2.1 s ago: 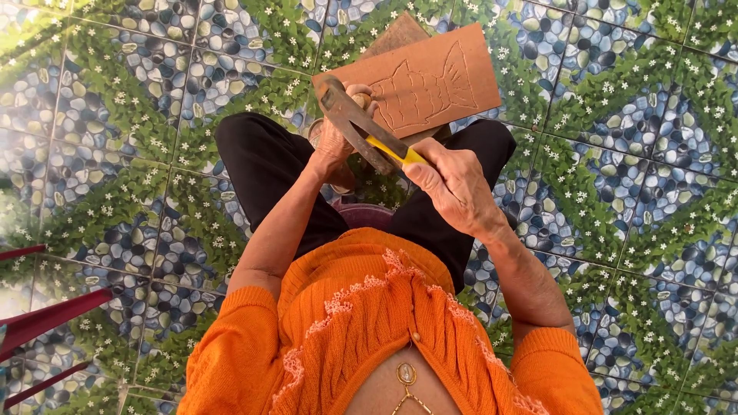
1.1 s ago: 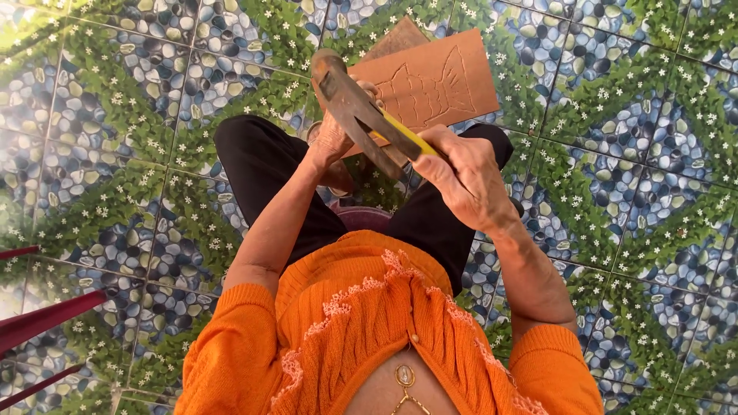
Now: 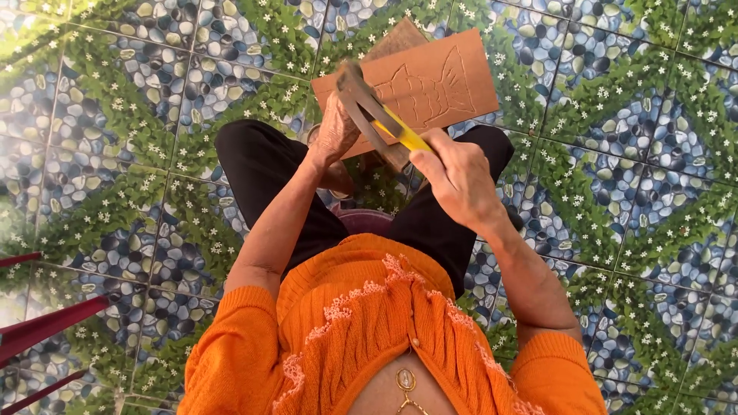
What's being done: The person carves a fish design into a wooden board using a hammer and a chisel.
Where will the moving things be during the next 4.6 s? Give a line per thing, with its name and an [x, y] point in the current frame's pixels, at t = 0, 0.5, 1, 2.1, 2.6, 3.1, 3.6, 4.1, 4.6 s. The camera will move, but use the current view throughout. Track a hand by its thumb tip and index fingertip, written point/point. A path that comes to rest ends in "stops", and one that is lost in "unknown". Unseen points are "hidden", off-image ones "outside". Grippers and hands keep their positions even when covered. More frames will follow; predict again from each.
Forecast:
yellow-handled claw hammer: [413, 141] [415, 142] [445, 132] [423, 142] [433, 139] [423, 137] [423, 131] [448, 132] [426, 145]
wooden-handled chisel: hidden hidden [348, 109] hidden [366, 92] [359, 93] [351, 94] [335, 118] hidden
left hand: [376, 104]/[371, 94] [381, 107]/[376, 95] [357, 108]/[354, 101] [383, 100]/[374, 94] [381, 94]/[368, 92] [376, 89]/[367, 101] [362, 91]/[354, 96] [333, 123]/[333, 113] [377, 96]/[367, 94]
right hand: [412, 151]/[415, 154] [411, 151]/[412, 149] [456, 141]/[441, 159] [425, 152]/[425, 159] [433, 150]/[430, 156] [422, 148]/[426, 151] [428, 133]/[430, 156] [456, 145]/[442, 161] [425, 155]/[422, 155]

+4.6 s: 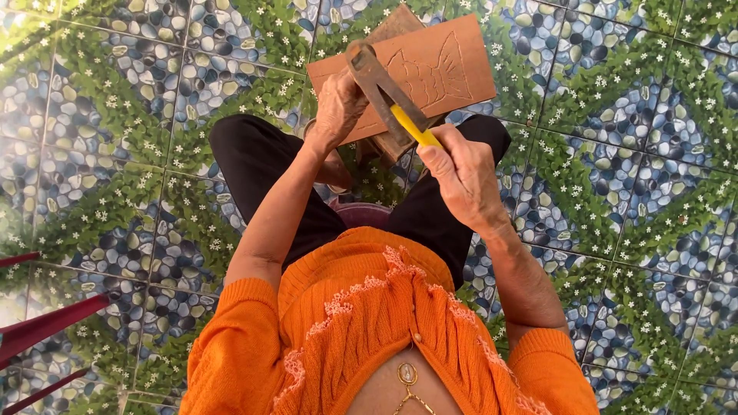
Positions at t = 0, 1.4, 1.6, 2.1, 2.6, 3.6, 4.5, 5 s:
yellow-handled claw hammer: [424, 137] [429, 131] [414, 127] [464, 129] [436, 142] [466, 142] [447, 150] [438, 152]
wooden-handled chisel: hidden [364, 87] [358, 91] [360, 91] [358, 98] [362, 102] [361, 95] [374, 96]
right hand: [423, 148]/[421, 148] [435, 137]/[423, 151] [418, 135]/[424, 144] [457, 137]/[473, 136] [428, 148]/[443, 143] [524, 254]/[542, 231] [444, 164]/[454, 154] [429, 164]/[434, 160]

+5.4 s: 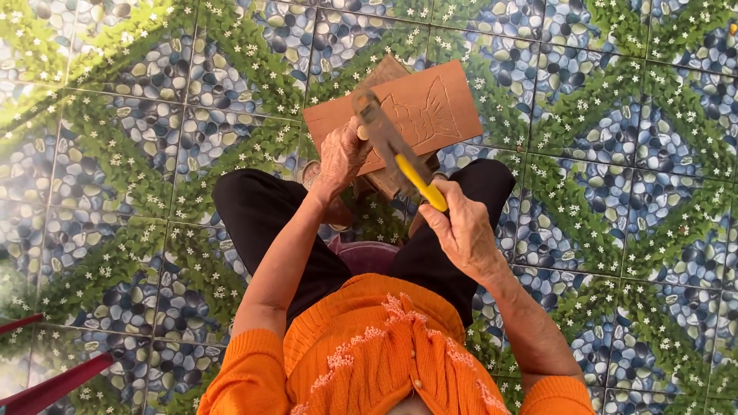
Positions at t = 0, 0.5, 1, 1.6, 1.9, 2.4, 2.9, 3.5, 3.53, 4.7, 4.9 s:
yellow-handled claw hammer: [434, 196] [433, 196] [455, 193] [444, 191] [446, 195] [430, 192] [418, 183] [427, 174] [427, 175] [444, 181] [462, 188]
wooden-handled chisel: [363, 134] [356, 136] [349, 138] [334, 138] [337, 141] [339, 139] hidden hidden hidden [319, 139] [326, 132]
left hand: [373, 138]/[364, 129] [369, 130]/[359, 132] [356, 138]/[353, 130] [344, 137]/[339, 130] [348, 139]/[341, 131] [355, 135]/[351, 128] [366, 127]/[365, 128] [370, 124]/[364, 127] [368, 124]/[364, 128] [332, 128]/[331, 134] [352, 129]/[359, 117]
right hand: [422, 206]/[428, 191] [420, 204]/[423, 187] [441, 204]/[433, 198] [439, 201]/[429, 195] [440, 205]/[431, 200] [426, 201]/[420, 193] [414, 192]/[412, 185] [418, 184]/[416, 174] [414, 182]/[414, 172] [447, 191]/[430, 201] [464, 199]/[447, 208]

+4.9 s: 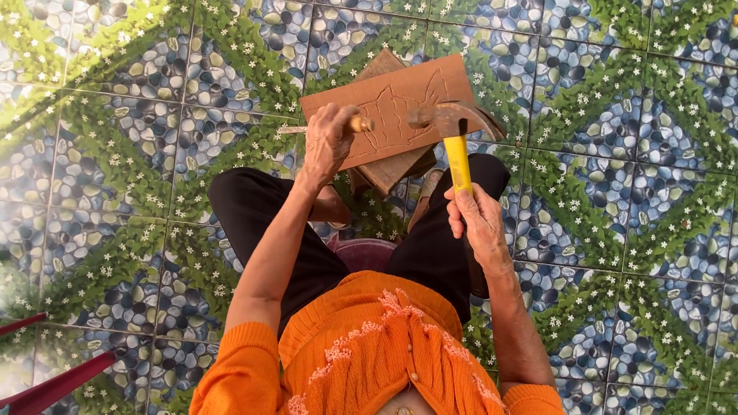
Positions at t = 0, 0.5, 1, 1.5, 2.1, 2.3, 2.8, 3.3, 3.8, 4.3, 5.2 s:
yellow-handled claw hammer: [461, 181] [488, 189] [462, 188] [457, 190] [458, 187] [458, 187] [457, 187] [457, 187] [441, 172] [419, 151] [425, 160]
wooden-handled chisel: [326, 127] [307, 128] [321, 90] [322, 101] [331, 103] [333, 104] [333, 106] [334, 108] [341, 100] [355, 101] [338, 119]
left hand: [352, 123]/[359, 111] [324, 124]/[335, 101] [345, 83]/[330, 85] [340, 105]/[334, 96] [347, 103]/[344, 99] [350, 104]/[345, 100] [351, 105]/[346, 102] [350, 106]/[346, 103] [360, 104]/[354, 98] [369, 107]/[357, 108] [354, 115]/[349, 110]
right hand: [463, 192]/[447, 201] [482, 195]/[470, 201] [453, 197]/[449, 202] [448, 193]/[443, 201] [449, 190]/[444, 197] [449, 191]/[444, 198] [448, 191]/[444, 199] [448, 191]/[444, 199] [442, 178]/[432, 189] [415, 158]/[419, 157] [421, 170]/[419, 169]

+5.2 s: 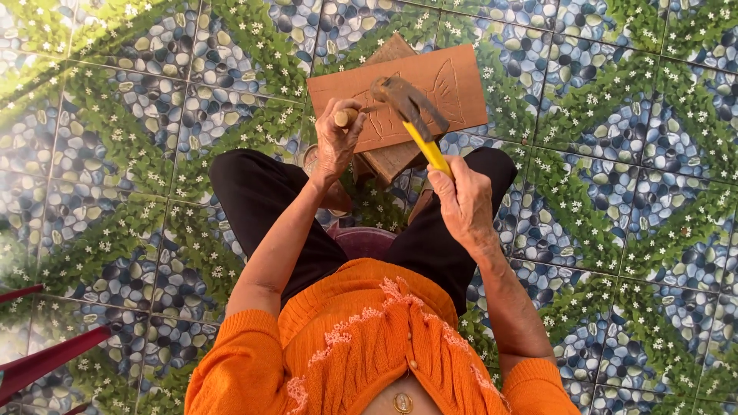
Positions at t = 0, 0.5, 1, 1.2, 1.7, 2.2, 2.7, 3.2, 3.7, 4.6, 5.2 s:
yellow-handled claw hammer: [437, 159] [426, 162] [443, 151] [452, 170] [459, 195] [435, 247] [419, 251] [420, 237] [443, 223] [483, 203] [445, 85]
wooden-handled chisel: [349, 114] [351, 113] [352, 112] [353, 130] [373, 151] [376, 153] [377, 150] [377, 146] [369, 138] [349, 74] [345, 92]
wooden board with fish carving: [398, 100] [398, 100] [398, 100] [398, 100] [398, 100] [398, 100] [398, 100] [398, 100] [398, 100] [393, 100] [389, 112]
left hand: [365, 110]/[361, 105] [382, 100]/[381, 104] [366, 109]/[365, 104] [365, 130]/[361, 123] [381, 164]/[380, 150] [386, 162]/[383, 148] [386, 154]/[383, 144] [381, 152]/[384, 140] [378, 141]/[377, 129] [371, 77]/[371, 78] [378, 96]/[368, 81]
right hand: [432, 169]/[430, 167] [422, 169]/[424, 161] [442, 159]/[431, 172] [451, 177]/[437, 187] [459, 201]/[442, 209] [430, 256]/[426, 251] [419, 261]/[423, 249] [414, 244]/[419, 234] [438, 229]/[434, 228] [473, 212]/[469, 200] [436, 81]/[437, 82]

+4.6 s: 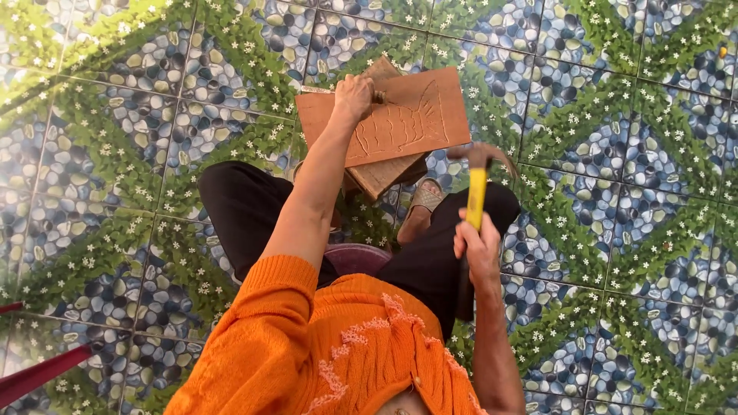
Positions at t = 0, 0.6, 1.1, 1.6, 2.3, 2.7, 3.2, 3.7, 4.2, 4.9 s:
yellow-handled claw hammer: [474, 217] [435, 104] [436, 109] [410, 121] [437, 153] [445, 166] [507, 170] [464, 211] stops
wooden-handled chisel: [343, 93] [339, 111] [326, 120] [319, 145] [322, 139] [333, 134] [315, 96] [312, 160] [329, 167] [336, 181]
wooden board with fish carving: [385, 119] [382, 131] [384, 137] [380, 153] [381, 163] [388, 166] [385, 157] stops
left hand: [364, 96]/[364, 97] [370, 115]/[361, 100] [364, 123]/[357, 98] [356, 138]/[347, 120] [358, 152]/[352, 120] [368, 150]/[366, 120] [341, 93]/[326, 95] [331, 159]/[325, 151] [343, 165]/[340, 158] [344, 187]/[348, 179]
right hand: [465, 226]/[460, 215] [426, 100]/[427, 102] [428, 105]/[429, 110] [404, 122]/[411, 120] [431, 154]/[435, 156] [441, 169]/[443, 171] [499, 181]/[496, 165] [461, 213]/[452, 212] [456, 212]/[452, 212] [453, 214]/[451, 212]

